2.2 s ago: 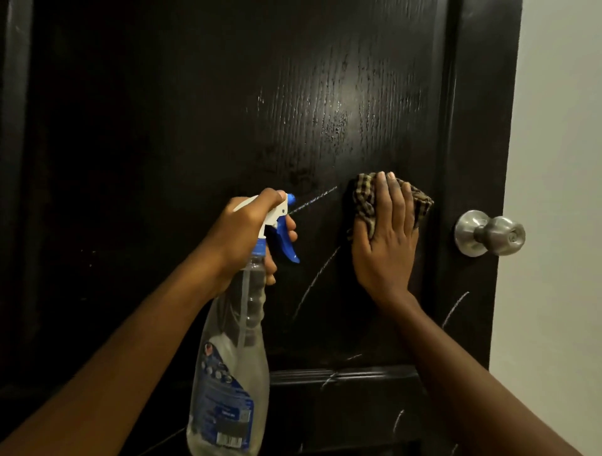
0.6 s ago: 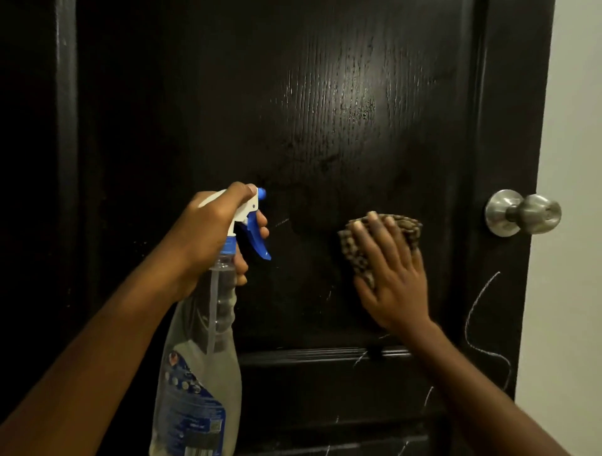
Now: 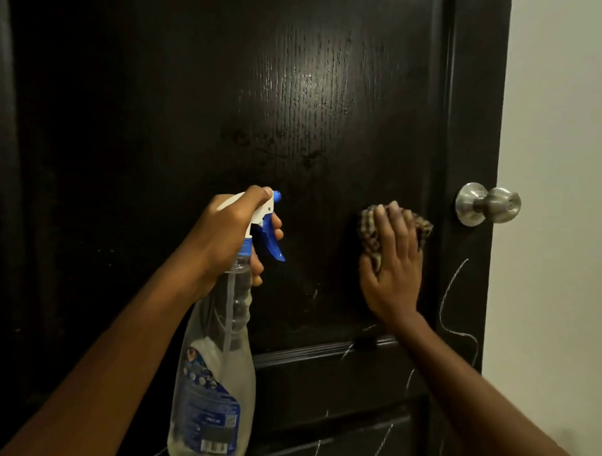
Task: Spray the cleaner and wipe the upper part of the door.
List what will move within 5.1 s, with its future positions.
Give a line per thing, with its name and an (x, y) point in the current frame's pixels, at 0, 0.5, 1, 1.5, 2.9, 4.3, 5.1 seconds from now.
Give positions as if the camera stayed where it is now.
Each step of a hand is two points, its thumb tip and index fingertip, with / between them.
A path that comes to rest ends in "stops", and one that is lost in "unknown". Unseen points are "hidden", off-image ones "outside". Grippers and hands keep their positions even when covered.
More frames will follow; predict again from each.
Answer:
clear spray bottle with blue trigger: (220, 336) (295, 329) (321, 329) (323, 333) (364, 377) (257, 423) (195, 416)
checkered cloth: (392, 232) (421, 258) (429, 191) (444, 230) (482, 301) (423, 262) (329, 278)
left hand: (269, 186)/(281, 224) (338, 198)/(345, 234) (365, 204)/(370, 239) (366, 207)/(372, 242) (410, 262)/(414, 294) (306, 280)/(312, 314) (244, 264)/(255, 298)
right hand: (363, 254)/(382, 208) (403, 278)/(420, 239) (410, 203)/(429, 170) (424, 243)/(447, 214) (461, 306)/(487, 281) (406, 272)/(426, 240) (303, 303)/(314, 259)

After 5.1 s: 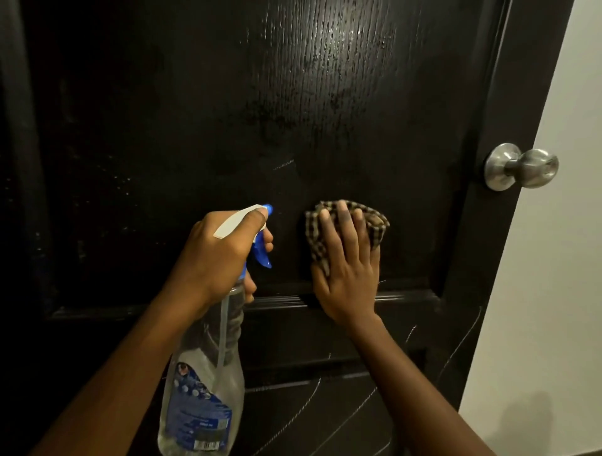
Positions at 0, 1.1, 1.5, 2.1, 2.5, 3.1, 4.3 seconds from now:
clear spray bottle with blue trigger: (210, 343) (97, 355) (136, 347) (27, 364) outside (11, 326) outside
checkered cloth: (344, 231) (366, 181) (329, 248) (227, 152) (296, 200) (301, 206) (140, 129)
left hand: (261, 206)/(271, 242) (153, 194)/(177, 236) (182, 194)/(201, 233) (89, 191)/(118, 237) (55, 189)/(91, 234) (84, 186)/(114, 190) outside
right hand: (315, 254)/(331, 211) (329, 192)/(364, 153) (302, 271)/(313, 228) (193, 187)/(201, 127) (262, 224)/(282, 174) (272, 228)/(296, 183) (100, 159)/(111, 97)

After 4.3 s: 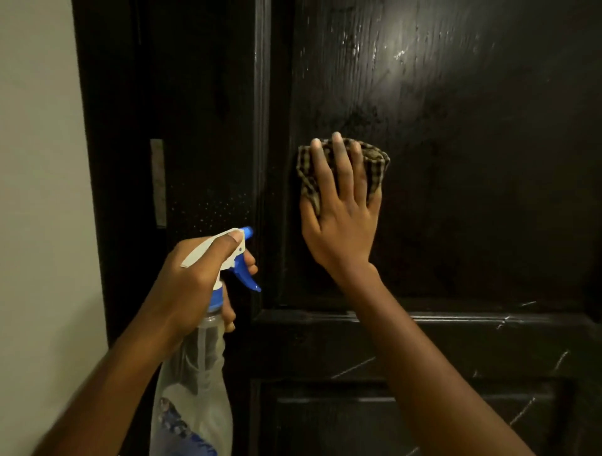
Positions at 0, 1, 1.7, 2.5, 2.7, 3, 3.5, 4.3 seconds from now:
clear spray bottle with blue trigger: (197, 369) (193, 342) (162, 374) (123, 387) (94, 391) (57, 400) (48, 399) (110, 401)
checkered cloth: (341, 169) (302, 229) (310, 158) (292, 198) (239, 165) (214, 300) (185, 134) (288, 257)
left hand: (246, 228)/(254, 264) (223, 207)/(242, 238) (212, 240)/(226, 271) (177, 241)/(194, 277) (144, 238)/(160, 277) (95, 246)/(125, 280) (80, 240)/(117, 273) (154, 251)/(180, 283)
right hand: (307, 194)/(323, 146) (276, 256)/(275, 213) (276, 182)/(286, 134) (255, 216)/(272, 169) (208, 192)/(214, 142) (203, 334)/(177, 301) (165, 173)/(152, 125) (265, 282)/(269, 240)

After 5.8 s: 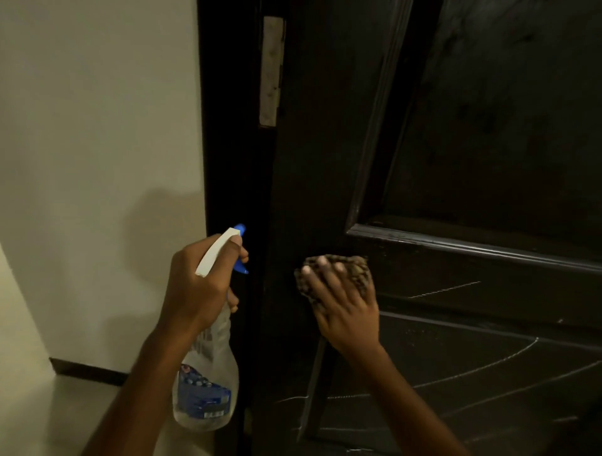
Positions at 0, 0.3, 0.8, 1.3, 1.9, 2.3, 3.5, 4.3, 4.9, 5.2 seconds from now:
clear spray bottle with blue trigger: (208, 350) (234, 350) (257, 348) (264, 336) (301, 333) (335, 333) (408, 337) (427, 331) (490, 349) (511, 351)
checkered cloth: (333, 279) (333, 248) (398, 247) (371, 244) (402, 261) (421, 283) (490, 263) outside (586, 287) outside
left hand: (231, 236)/(245, 256) (255, 237)/(266, 260) (274, 242)/(285, 260) (295, 235)/(303, 256) (330, 236)/(336, 254) (371, 238)/(374, 258) (439, 240)/(445, 264) (474, 230)/(477, 260) (562, 250)/(554, 283) (586, 256)/(578, 288)
right hand: (317, 298)/(313, 265) (303, 264)/(315, 228) (356, 253)/(389, 223) (342, 261)/(359, 224) (375, 278)/(386, 243) (386, 296)/(409, 264) (456, 275)/(474, 238) (562, 279)/outside (543, 294)/(582, 261) outside

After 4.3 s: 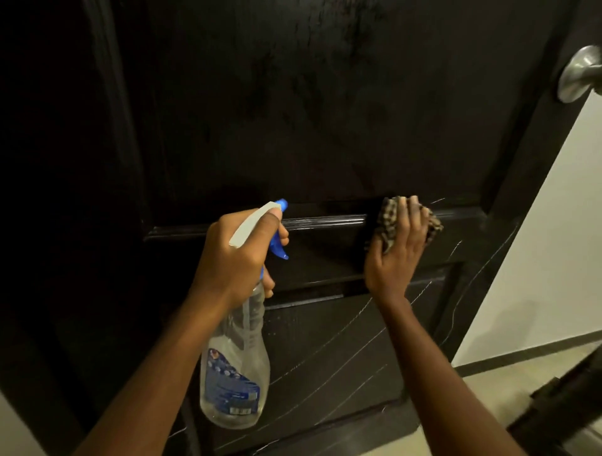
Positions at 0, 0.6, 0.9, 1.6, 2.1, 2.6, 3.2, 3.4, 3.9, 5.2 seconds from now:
clear spray bottle with blue trigger: (240, 334) (309, 327) (326, 323) (370, 315) (409, 299) (412, 297) (372, 323) (340, 333) (217, 364) (207, 397)
checkered cloth: (406, 224) (395, 235) (448, 227) (435, 241) (478, 222) (518, 221) (459, 235) (455, 231) (367, 232) (296, 272)
left hand: (271, 207)/(284, 239) (353, 211)/(356, 243) (371, 212)/(374, 242) (413, 216)/(414, 245) (448, 200)/(443, 230) (455, 201)/(451, 232) (400, 223)/(403, 250) (364, 228)/(369, 254) (240, 240)/(255, 264) (224, 299)/(239, 312)
right hand: (379, 233)/(407, 199) (368, 250)/(388, 213) (424, 234)/(442, 205) (406, 252)/(434, 220) (453, 222)/(484, 203) (506, 220)/(533, 211) (430, 246)/(453, 214) (438, 226)/(470, 213) (335, 237)/(371, 213) (278, 289)/(281, 259)

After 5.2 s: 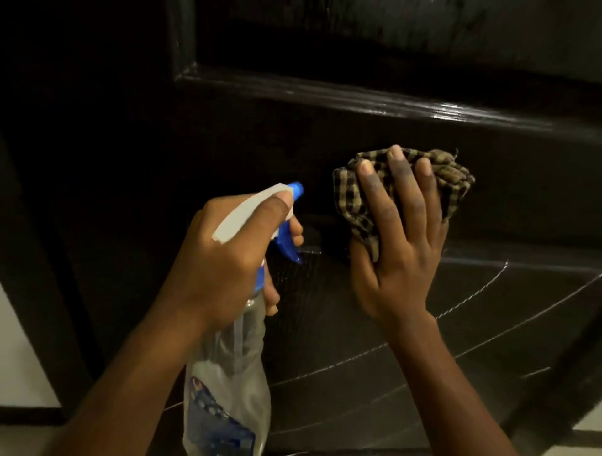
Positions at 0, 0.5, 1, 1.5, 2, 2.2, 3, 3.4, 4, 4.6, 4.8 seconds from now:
clear spray bottle with blue trigger: (231, 350) outside outside outside outside outside outside outside outside outside outside
checkered cloth: (400, 193) (428, 295) outside (576, 375) outside outside outside (588, 321) (429, 292) (433, 289) (450, 294)
left hand: (283, 195)/(301, 235) (321, 322)/(330, 350) outside (465, 395)/(450, 415) (562, 399)/(533, 421) (555, 393)/(522, 416) (489, 359)/(476, 381) (472, 360)/(459, 385) (358, 357)/(360, 384) (344, 367)/(351, 389) (336, 363)/(342, 389)
right hand: (364, 218)/(378, 169) (394, 312)/(418, 263) outside (544, 382)/(595, 343) outside outside (564, 290)/outside (534, 318)/(587, 287) (378, 305)/(412, 263) (384, 299)/(437, 256) (409, 307)/(444, 264)

